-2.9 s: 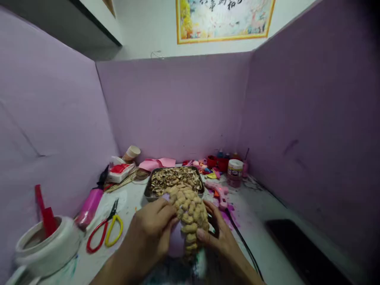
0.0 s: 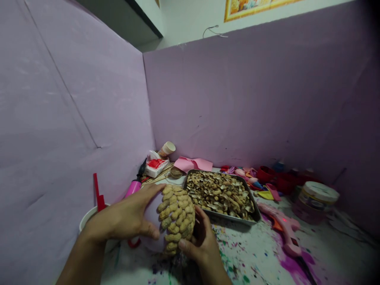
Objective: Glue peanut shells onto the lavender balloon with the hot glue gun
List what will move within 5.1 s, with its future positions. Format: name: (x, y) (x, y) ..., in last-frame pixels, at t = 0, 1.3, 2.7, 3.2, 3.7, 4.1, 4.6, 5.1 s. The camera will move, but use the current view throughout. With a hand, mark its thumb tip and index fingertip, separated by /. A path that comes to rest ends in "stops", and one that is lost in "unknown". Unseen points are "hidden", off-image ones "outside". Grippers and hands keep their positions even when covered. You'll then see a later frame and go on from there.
peanut shell: hidden hidden hidden (222, 219) (231, 263) (235, 256) (237, 257) (237, 249)
left hand: (158, 235)/(168, 185) (242, 267)/(245, 269) (208, 241)/(215, 224) (212, 239)/(221, 243) (222, 246)/(227, 255) (236, 244)/(235, 255) (242, 251)/(235, 267) (241, 250)/(234, 259)
right hand: (184, 244)/(195, 208) (208, 207)/(191, 206) (203, 188)/(201, 191) (230, 216)/(225, 221) (234, 258)/(232, 260) (241, 251)/(236, 251) (245, 251)/(236, 250) (251, 233)/(244, 217)

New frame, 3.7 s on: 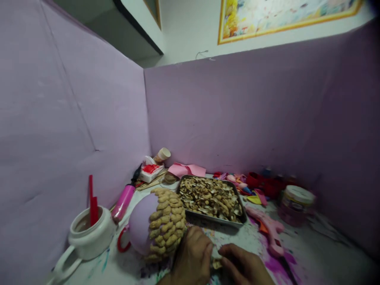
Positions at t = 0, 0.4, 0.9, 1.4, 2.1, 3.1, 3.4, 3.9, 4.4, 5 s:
pink hot glue gun: (268, 226) (268, 226) (268, 226) (268, 226) hidden (251, 230) (265, 229) (257, 248) (253, 250) (253, 252)
peanut shell: (216, 262) (220, 254) (222, 255) (222, 248) (197, 217) (234, 266) (218, 239) (212, 233) stops
left hand: (209, 245)/(213, 255) (221, 241)/(221, 254) (225, 247)/(221, 266) (225, 247)/(220, 259) (200, 221)/(199, 223) (238, 259)/(235, 280) (219, 241)/(216, 250) (209, 237)/(208, 240) (208, 235)/(207, 238) (208, 235)/(206, 238)
right hand: (219, 256)/(217, 259) (225, 249)/(221, 250) (229, 250)/(222, 249) (236, 233)/(231, 219) unknown

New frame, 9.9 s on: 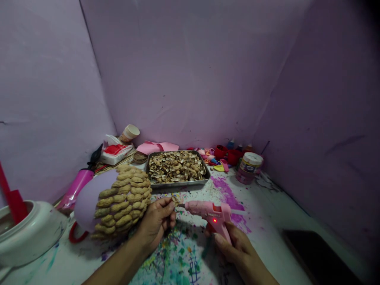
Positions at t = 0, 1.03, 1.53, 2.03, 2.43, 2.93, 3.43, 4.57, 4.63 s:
lavender balloon with peanut shells: (113, 203) (113, 203) (113, 203) (113, 203) (113, 203) (113, 203) (113, 203) (153, 221) (156, 223)
pink hot glue gun: (211, 214) (212, 213) (212, 213) (215, 208) (226, 177) (221, 179) stops
peanut shell: (176, 202) (175, 200) (175, 199) (176, 201) (176, 204) (185, 214) (121, 188) (123, 182) (126, 183)
left hand: (179, 205)/(173, 205) (178, 203)/(172, 207) (179, 203)/(172, 206) (179, 204)/(174, 206) (179, 205)/(174, 212) (186, 215)/(182, 219) (121, 200)/(127, 194) (130, 175)/(123, 178) (132, 177)/(125, 179)
right hand: (215, 233)/(208, 230) (214, 233)/(209, 230) (215, 232)/(208, 222) (218, 225)/(211, 221) (220, 183)/(219, 185) (219, 185)/(223, 189) (165, 238)/(172, 190) (191, 207)/(192, 188) (193, 207)/(192, 190)

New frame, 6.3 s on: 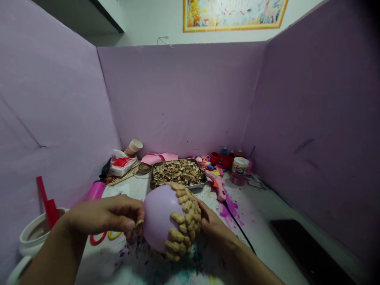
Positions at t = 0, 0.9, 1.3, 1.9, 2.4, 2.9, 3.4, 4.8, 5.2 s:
lavender balloon with peanut shells: (172, 220) (178, 213) stops
peanut shell: (139, 226) (145, 224) (168, 202) (175, 203) (177, 206) stops
left hand: (136, 230)/(137, 233) (146, 228)/(142, 232) (160, 202)/(167, 202) (162, 208)/(174, 204) (165, 210)/(175, 207) (165, 214)/(176, 209) (164, 212)/(176, 209) (166, 206)/(171, 212) (169, 206)/(175, 214)
right hand: (199, 229)/(185, 195) (192, 225)/(199, 187) (191, 224)/(200, 188) (190, 226)/(199, 189) (188, 227)/(199, 189) (188, 226)/(199, 189) (187, 227)/(199, 190) stops

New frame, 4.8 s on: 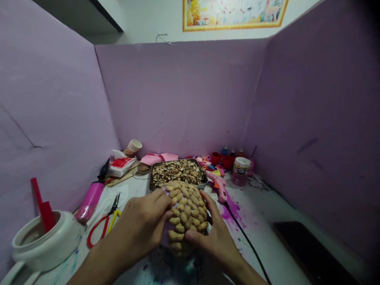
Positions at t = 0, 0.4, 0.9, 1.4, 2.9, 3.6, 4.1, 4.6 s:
left hand: (165, 209)/(170, 215) (168, 210)/(174, 218) (166, 209)/(174, 213) (165, 209)/(173, 207) (160, 210)/(170, 207) (160, 212)/(173, 205) (167, 214)/(174, 210) (164, 209)/(171, 208)

